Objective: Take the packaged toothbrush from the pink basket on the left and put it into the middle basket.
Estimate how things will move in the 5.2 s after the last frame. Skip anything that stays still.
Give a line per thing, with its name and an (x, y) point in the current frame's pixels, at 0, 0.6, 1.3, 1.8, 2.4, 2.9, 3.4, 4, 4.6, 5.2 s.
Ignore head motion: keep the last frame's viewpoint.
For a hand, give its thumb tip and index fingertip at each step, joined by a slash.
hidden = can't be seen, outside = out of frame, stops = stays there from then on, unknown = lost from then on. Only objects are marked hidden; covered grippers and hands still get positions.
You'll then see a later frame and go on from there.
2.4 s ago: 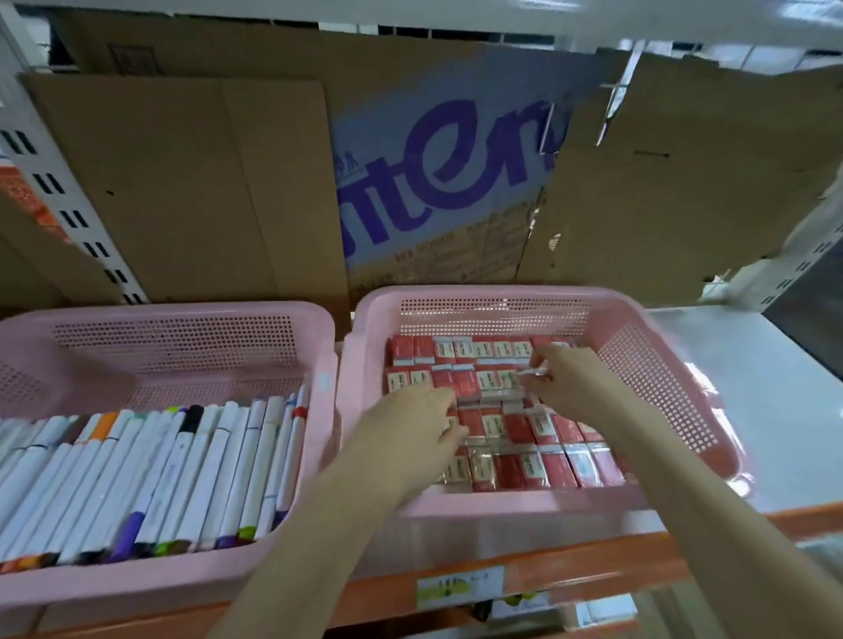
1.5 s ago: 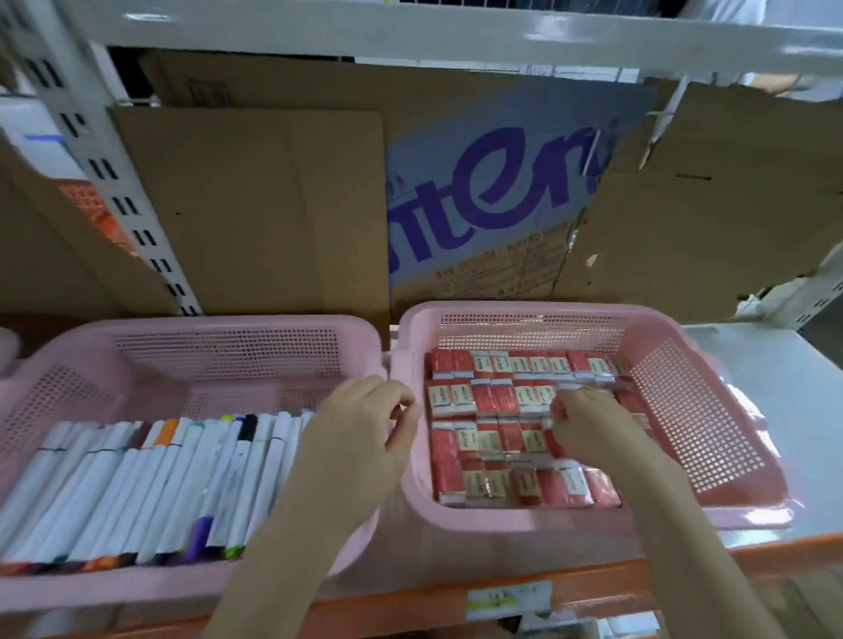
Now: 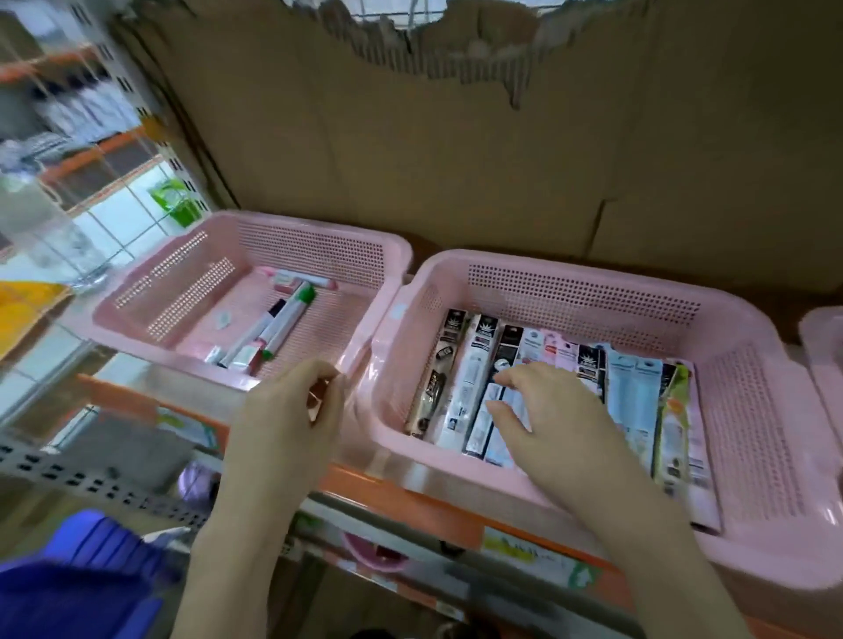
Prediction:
white marker with green cap: (287, 320) (287, 320) (287, 320) (287, 320) (288, 324) (323, 323) (306, 305) (583, 588) outside outside
white marker with black cap: (254, 332) (254, 332) (254, 332) (254, 332) (254, 332) (248, 337) (289, 356) (403, 407) outside outside
white marker with pink end: (274, 324) (274, 324) (274, 324) (274, 324) (274, 324) (312, 319) (299, 291) (589, 539) outside outside
white marker with pink cap: (300, 278) (300, 278) (300, 278) (300, 278) (277, 283) (264, 288) (283, 311) (409, 365) outside outside
eraser in red sleeve: (245, 358) (245, 358) (248, 347) (289, 317) hidden hidden hidden (658, 612) outside outside
eraser in red sleeve: (286, 282) (286, 282) (286, 282) (286, 282) hidden hidden hidden (383, 408) outside outside
left hand: (337, 383)/(342, 385) (185, 306)/(190, 309) (217, 346)/(222, 338) (235, 257)/(236, 265) (250, 301)/(251, 289) (267, 300)/(243, 314) (276, 320)/(251, 314) (411, 416)/(398, 419) outside outside
right hand: (487, 386)/(486, 364) (286, 305)/(301, 300) (216, 344)/(243, 334) (263, 319)/(276, 319) (274, 304)/(299, 313) (307, 313)/(316, 323) (291, 282)/(305, 292) (574, 503)/(576, 566) outside outside

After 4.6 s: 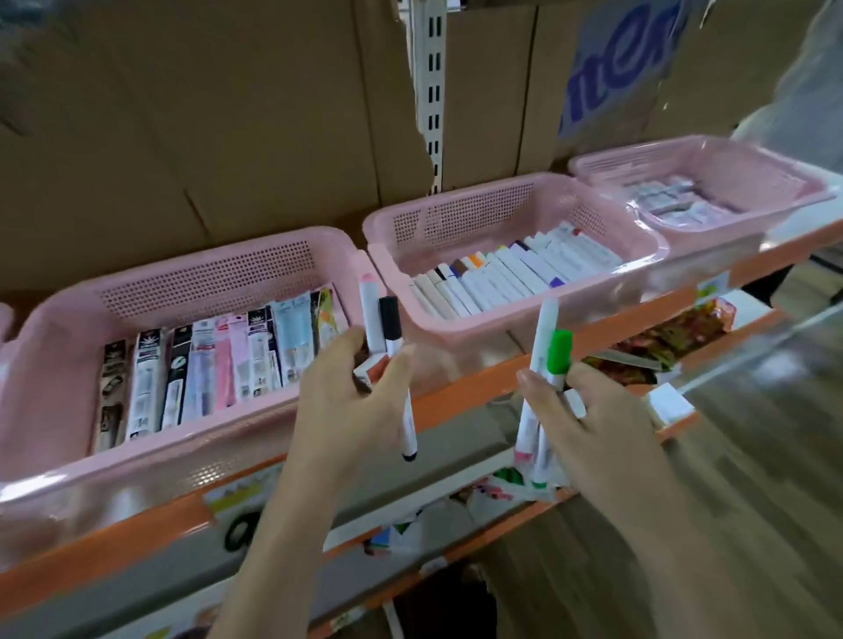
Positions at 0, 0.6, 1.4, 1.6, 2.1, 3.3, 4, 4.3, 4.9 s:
white marker with green cap: (551, 403) (607, 209) (587, 236) (577, 255) stops
white marker with black cap: (399, 375) (482, 220) (510, 221) (520, 221) (562, 233) (589, 252) stops
white marker with pink end: (536, 378) (598, 188) (579, 264) stops
white marker with pink cap: (374, 329) (462, 198) (492, 202) (499, 200) (548, 198) (596, 244) stops
eraser in red sleeve: (574, 403) (624, 195) (605, 181) (600, 177) (590, 169) (650, 175) (658, 171) (678, 185) (759, 162)
eraser in red sleeve: (371, 372) (457, 222) (489, 220) (497, 220) (544, 222) hidden (609, 201) (623, 181) (680, 171)
left hand: (406, 339)/(404, 352) (481, 199)/(484, 195) (505, 202)/(503, 208) (512, 203)/(513, 205) (560, 210)/(559, 218) (590, 230)/(577, 241) (587, 166)/(600, 206) (609, 149)/(611, 176) (747, 164)/(727, 163)
right hand: (520, 370)/(534, 406) (583, 185)/(598, 211) (567, 220)/(582, 222) (561, 234)/(573, 240) (550, 180)/(547, 191) (635, 173)/(623, 174) (639, 182)/(625, 162) (660, 194)/(657, 163) (746, 169)/(737, 167)

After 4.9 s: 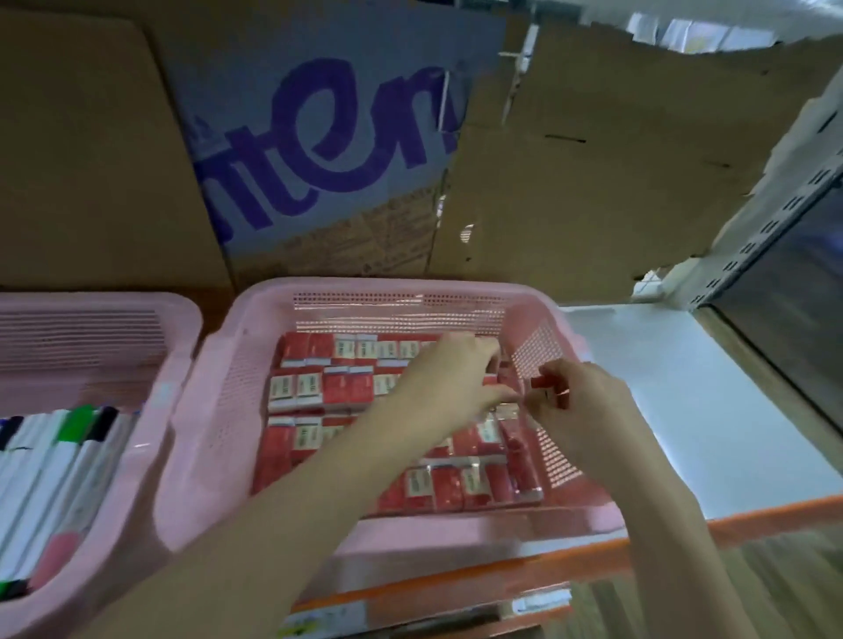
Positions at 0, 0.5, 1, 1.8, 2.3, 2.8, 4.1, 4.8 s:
eraser in red sleeve: (549, 386) (518, 392) (468, 387) (483, 389) stops
eraser in red sleeve: (353, 376) (500, 352) stops
left hand: (521, 385)/(493, 371) (484, 358)/(446, 330) (391, 400)/(393, 360) (490, 408)/(473, 363) (536, 404)/(524, 368) (380, 420)/(355, 416) (374, 475)/(365, 415) (376, 458)/(365, 403)
right hand: (529, 389)/(529, 375) (513, 390)/(513, 367) (461, 404)/(451, 357) (551, 326)/(526, 315) (583, 350)/(573, 346) (498, 411)/(485, 421) (503, 430)/(499, 408) (504, 414)/(492, 398)

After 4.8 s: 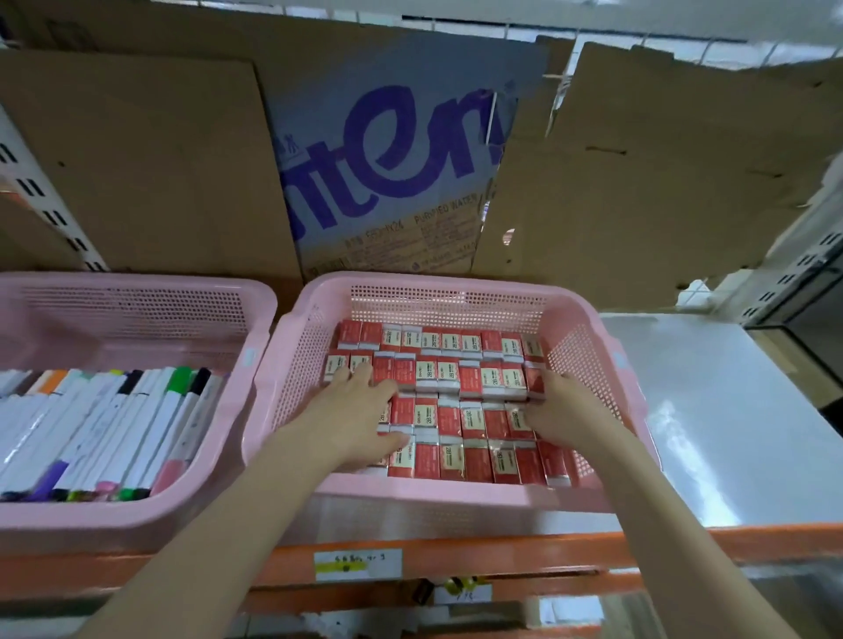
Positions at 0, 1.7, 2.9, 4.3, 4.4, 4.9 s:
left hand: (412, 432)/(405, 385) (110, 344)/(73, 374) (78, 425)/(75, 363) outside outside outside
right hand: (532, 404)/(521, 390) (154, 351)/(189, 372) (106, 419)/(171, 361) outside outside outside

